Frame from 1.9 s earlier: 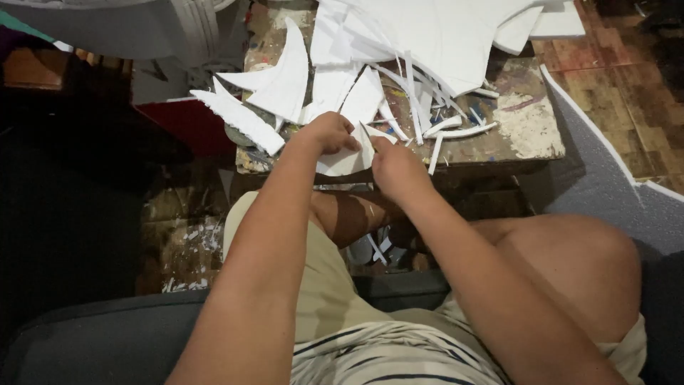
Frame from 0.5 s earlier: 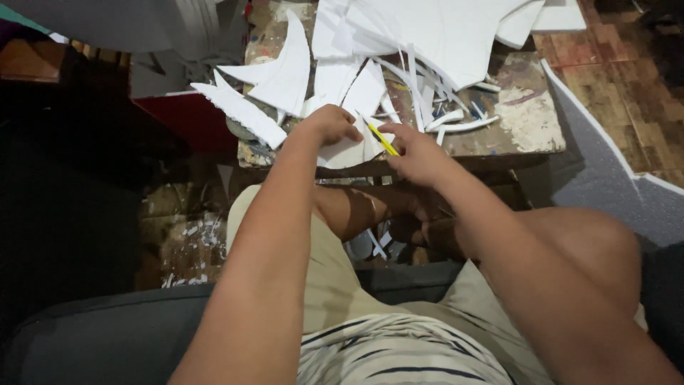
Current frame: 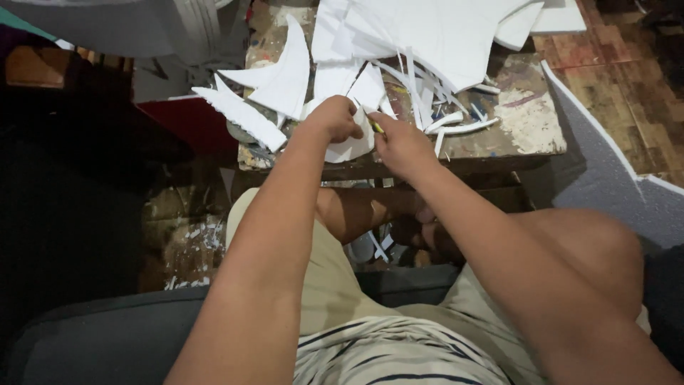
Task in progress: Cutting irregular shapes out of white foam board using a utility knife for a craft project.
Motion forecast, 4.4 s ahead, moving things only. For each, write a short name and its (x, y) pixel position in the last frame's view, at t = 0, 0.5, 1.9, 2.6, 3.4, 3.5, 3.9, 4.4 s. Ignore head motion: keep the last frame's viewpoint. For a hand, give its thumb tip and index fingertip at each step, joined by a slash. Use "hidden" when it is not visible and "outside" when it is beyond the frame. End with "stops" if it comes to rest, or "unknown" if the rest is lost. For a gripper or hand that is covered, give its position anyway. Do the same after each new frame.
yellow utility knife: (376, 125) (371, 125) (381, 139) (384, 145) (391, 158) (392, 162) (466, 131) (426, 147)
curved fin-shaped white foam piece: (352, 142) (352, 143) (355, 140) (357, 139) (362, 135) (360, 136) (346, 132) (378, 120)
small triangular white foam offcut: hidden hidden hidden hidden (382, 123) (382, 124) (398, 102) (398, 102)
left hand: (359, 137)/(355, 118) (358, 133)/(353, 116) (358, 136)/(353, 118) (358, 137)/(354, 119) (357, 139)/(354, 124) (357, 139)/(354, 126) (349, 118)/(343, 98) (382, 105)/(377, 73)
right hand: (379, 136)/(371, 119) (377, 132)/(368, 117) (381, 144)/(374, 133) (385, 152)/(378, 139) (390, 164)/(385, 152) (393, 171)/(386, 161) (469, 117)/(472, 101) (423, 133)/(423, 107)

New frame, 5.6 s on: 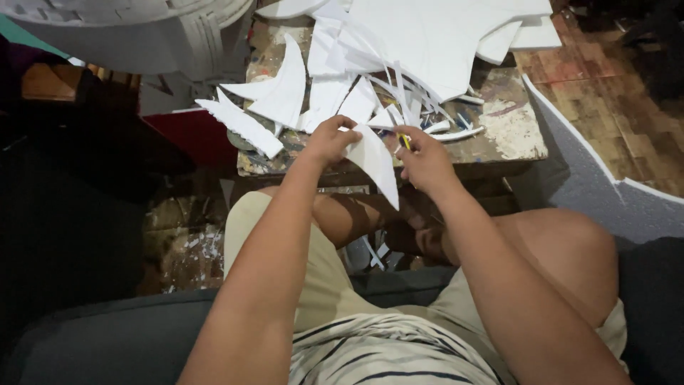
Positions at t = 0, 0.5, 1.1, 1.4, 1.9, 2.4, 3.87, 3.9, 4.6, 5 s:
yellow utility knife: (406, 142) (389, 140) (375, 132) (373, 132) (372, 129) (372, 128) (369, 126) (368, 126) (363, 125) (368, 127)
right hand: (401, 149)/(393, 130) (389, 151)/(385, 126) (374, 136)/(364, 123) (377, 138)/(366, 126) (382, 135)/(371, 125) (382, 134)/(373, 129) (379, 134)/(377, 138) (379, 134)/(377, 138) (374, 134)/(375, 138) (378, 137)/(376, 139)

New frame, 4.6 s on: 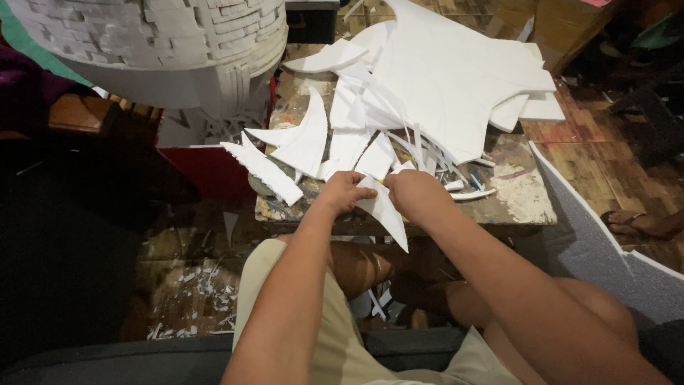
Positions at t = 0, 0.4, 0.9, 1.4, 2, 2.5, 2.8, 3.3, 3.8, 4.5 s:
yellow utility knife: (383, 182) (388, 185) (394, 191) (392, 189) (386, 183) (388, 186) (392, 189) stops
right hand: (394, 192)/(394, 195) (398, 196)/(394, 197) (404, 199)/(399, 195) (405, 197)/(399, 194) (398, 191)/(389, 192) (400, 194)/(391, 192) (404, 199)/(396, 194) stops

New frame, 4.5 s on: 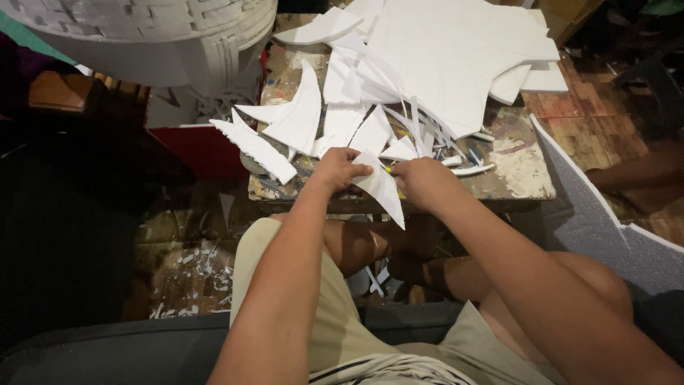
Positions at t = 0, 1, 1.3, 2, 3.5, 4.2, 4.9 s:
yellow utility knife: (390, 169) (401, 180) (398, 178) (394, 177) (403, 186) (399, 183) (405, 190)
right hand: (402, 179)/(395, 174) (413, 191)/(407, 185) (410, 189)/(403, 186) (404, 186)/(398, 183) (413, 193)/(411, 190) (412, 193)/(409, 192) (417, 198)/(412, 194)

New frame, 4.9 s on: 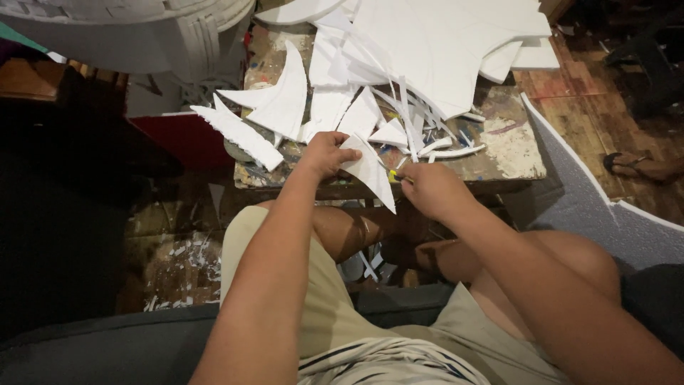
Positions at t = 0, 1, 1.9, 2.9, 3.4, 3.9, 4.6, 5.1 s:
yellow utility knife: (394, 173) (393, 177) (392, 178) (383, 156) (381, 148) (377, 148) stops
curved fin-shaped white foam piece: (370, 169) (369, 169) (369, 169) (352, 139) (349, 123) (342, 124) stops
left hand: (354, 153)/(348, 145) (355, 151)/(349, 143) (353, 152)/(348, 143) (349, 131)/(322, 123) (367, 152)/(358, 146) (362, 146)/(352, 144) stops
right hand: (407, 182)/(402, 178) (404, 188)/(405, 191) (403, 187)/(401, 184) (391, 167)/(387, 158) (388, 162)/(382, 150) (382, 158)/(376, 148) (388, 166)/(383, 157) (383, 161)/(378, 154)

